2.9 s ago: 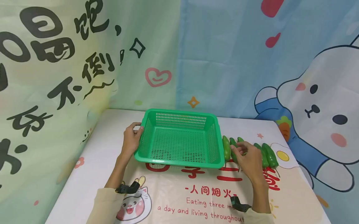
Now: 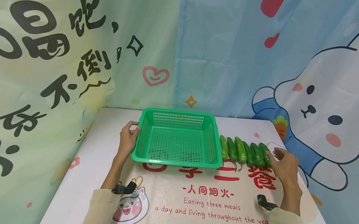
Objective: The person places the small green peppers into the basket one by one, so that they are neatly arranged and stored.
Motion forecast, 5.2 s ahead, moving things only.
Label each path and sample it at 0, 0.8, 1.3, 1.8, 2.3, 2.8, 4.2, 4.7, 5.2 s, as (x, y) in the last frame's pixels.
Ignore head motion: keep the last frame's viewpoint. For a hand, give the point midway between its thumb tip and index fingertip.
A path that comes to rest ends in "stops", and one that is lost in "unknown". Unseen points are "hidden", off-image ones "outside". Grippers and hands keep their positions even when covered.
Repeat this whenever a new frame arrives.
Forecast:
small green pepper: (265, 154) (265, 154) (266, 153) (267, 153) (267, 154) (270, 155) (270, 151) (266, 148) (262, 145)
right hand: (272, 150) (271, 150) (271, 151) (271, 152) (272, 152) (275, 149) (277, 147) (272, 145) (267, 141)

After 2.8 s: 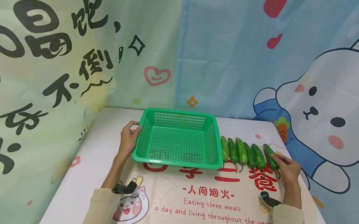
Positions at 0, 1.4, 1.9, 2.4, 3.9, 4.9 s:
small green pepper: (271, 156) (272, 153) (269, 149) (264, 146) (246, 143) (239, 140)
right hand: (276, 151) (278, 149) (273, 146) (268, 142) (250, 138) (245, 136)

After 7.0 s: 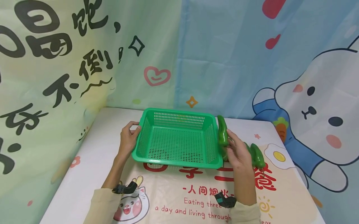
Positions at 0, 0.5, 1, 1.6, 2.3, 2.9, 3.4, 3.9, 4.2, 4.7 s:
small green pepper: (223, 131) (216, 129) (209, 129) (202, 129) (194, 131) (189, 132) (183, 132) (177, 133) (173, 134) (166, 134)
right hand: (230, 130) (224, 128) (217, 128) (210, 128) (202, 129) (196, 130) (190, 130) (184, 131) (181, 132) (174, 131)

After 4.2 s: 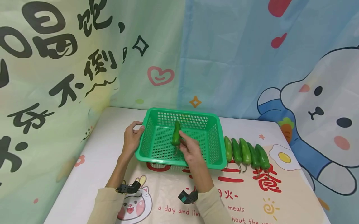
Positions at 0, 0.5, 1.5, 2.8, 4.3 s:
small green pepper: (176, 134) (170, 134) (157, 135) (153, 140) (154, 142)
right hand: (184, 132) (177, 131) (164, 132) (163, 135) (171, 136)

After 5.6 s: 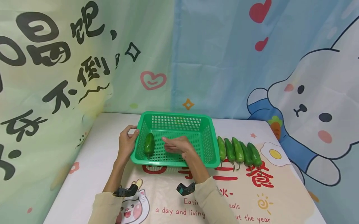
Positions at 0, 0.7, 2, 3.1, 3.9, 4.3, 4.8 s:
right hand: (170, 139) (174, 144) (196, 138) (214, 138) (231, 137) (240, 139) (253, 142)

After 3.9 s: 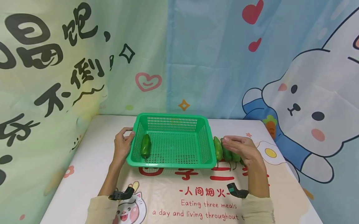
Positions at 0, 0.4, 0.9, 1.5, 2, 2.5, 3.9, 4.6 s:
right hand: (227, 137) (236, 138) (248, 142) (257, 146) (260, 149) (258, 151) (254, 152) (255, 150)

